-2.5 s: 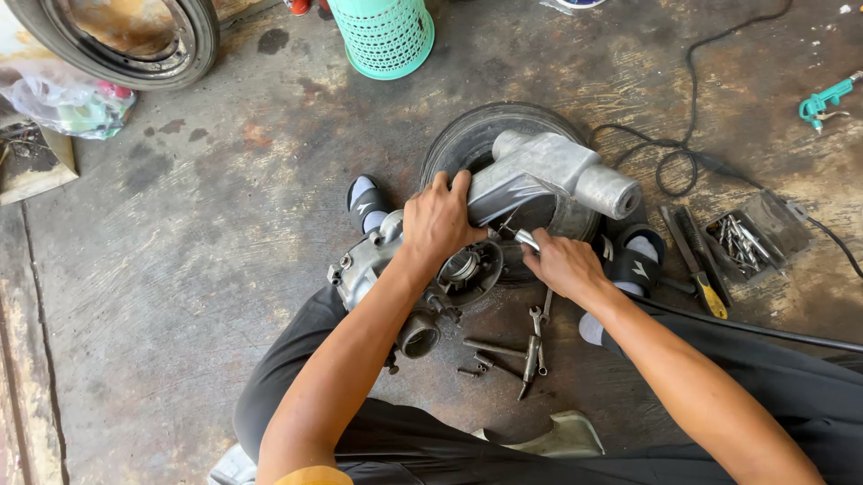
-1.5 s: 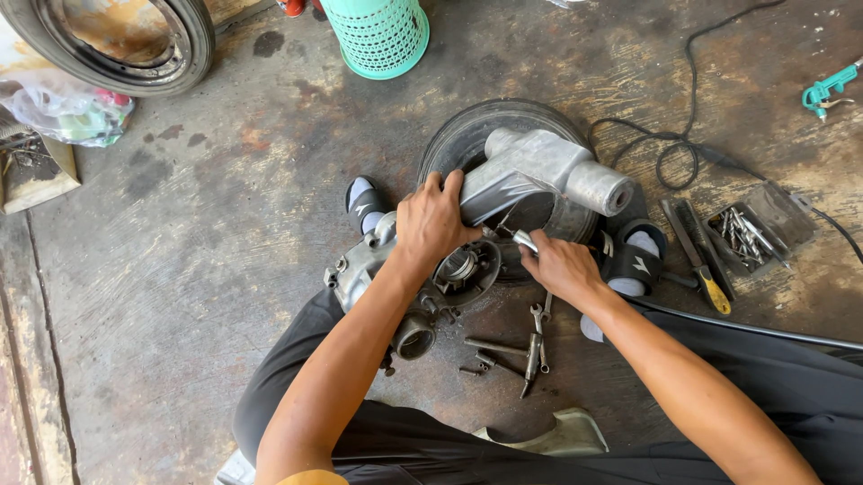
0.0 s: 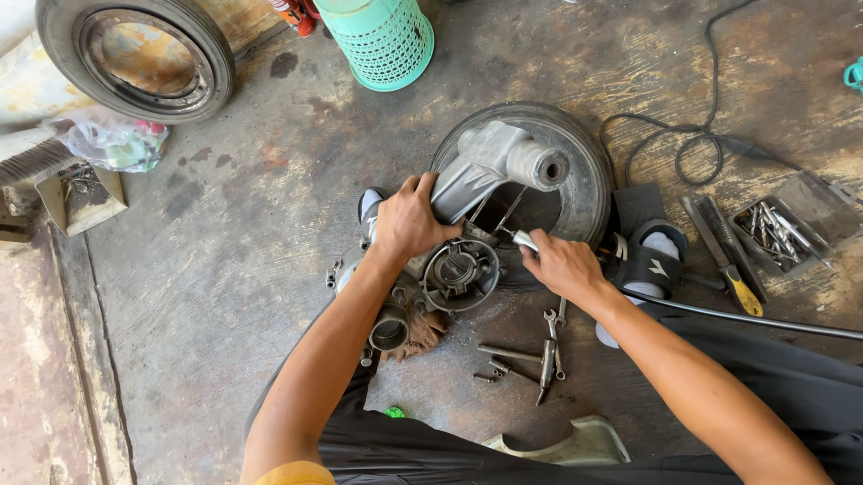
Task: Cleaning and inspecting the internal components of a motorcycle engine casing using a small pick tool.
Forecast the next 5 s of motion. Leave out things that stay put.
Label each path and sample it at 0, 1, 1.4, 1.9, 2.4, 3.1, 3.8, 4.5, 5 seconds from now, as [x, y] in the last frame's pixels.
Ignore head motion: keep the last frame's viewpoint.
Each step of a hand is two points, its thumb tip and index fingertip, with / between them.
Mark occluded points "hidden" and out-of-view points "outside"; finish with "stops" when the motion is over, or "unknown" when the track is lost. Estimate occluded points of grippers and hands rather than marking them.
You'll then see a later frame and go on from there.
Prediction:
silver rotary pick tool with black cable: [525, 240] [561, 236] [549, 235] [549, 240] [550, 239] [550, 244] [552, 238] [550, 243] [552, 236]
left hand: [461, 227]/[437, 179] [468, 226]/[442, 192] stops
right hand: [527, 250]/[535, 242] [563, 244]/[569, 235] [550, 241]/[560, 234] [549, 247]/[561, 242] [548, 247]/[562, 241] [548, 249]/[561, 245] [550, 244]/[563, 241] stops

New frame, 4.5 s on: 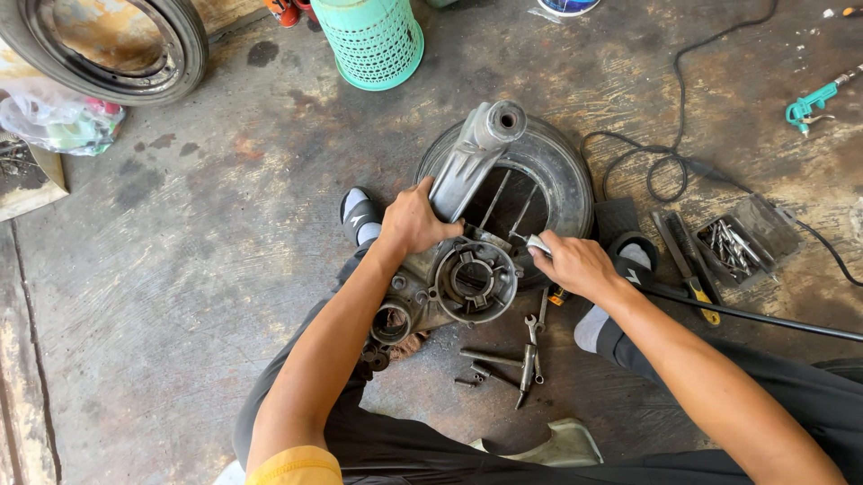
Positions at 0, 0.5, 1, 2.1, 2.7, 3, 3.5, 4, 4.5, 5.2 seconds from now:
silver rotary pick tool with black cable: [538, 245] [540, 238] [541, 237] [549, 241] [522, 245] [517, 240] stops
left hand: [463, 228]/[435, 192] [463, 229]/[434, 189] [462, 229]/[434, 190] [464, 229]/[433, 190] [469, 238]/[447, 180] stops
right hand: [538, 250]/[549, 247] [540, 244]/[551, 241] [539, 243]/[551, 242] [545, 245]/[555, 245] [524, 254]/[529, 245] [518, 249]/[523, 239] stops

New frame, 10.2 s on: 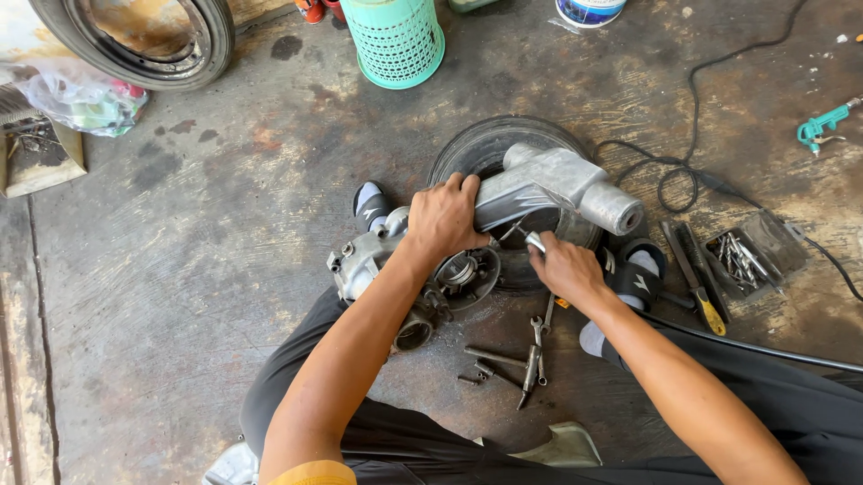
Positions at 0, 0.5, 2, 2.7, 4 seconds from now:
left hand: [486, 238]/[469, 186] [484, 239]/[462, 185] [475, 229]/[452, 189] stops
right hand: [533, 253]/[544, 249] [532, 255]/[543, 248] [553, 249]/[558, 243] stops

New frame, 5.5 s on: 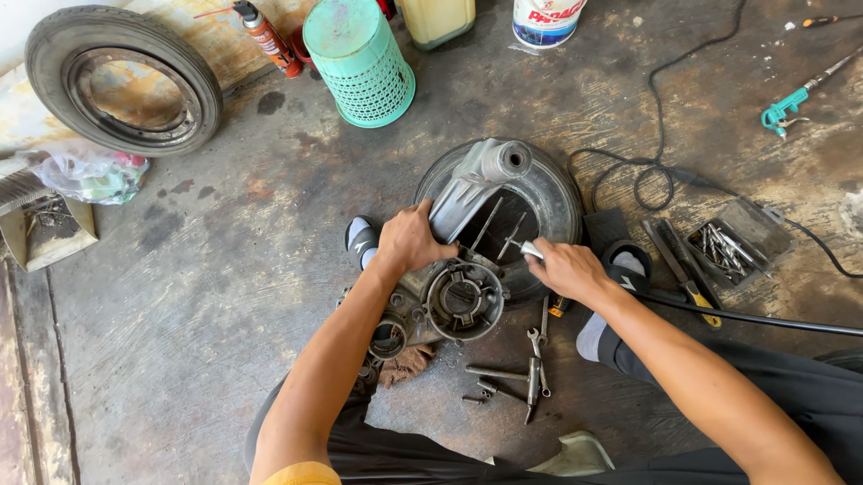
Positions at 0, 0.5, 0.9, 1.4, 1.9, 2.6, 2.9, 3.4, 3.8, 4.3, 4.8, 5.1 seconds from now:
silver rotary pick tool with black cable: [531, 251] [532, 249] [537, 247] [556, 253] [531, 245] [529, 234] stops
right hand: [533, 259]/[542, 254] [533, 257]/[543, 254] [537, 253]/[546, 249] [550, 262]/[555, 250] [530, 252]/[537, 243] [524, 239]/[536, 235] [525, 244]/[535, 238] [520, 245]/[529, 239] [522, 245]/[532, 239] stops

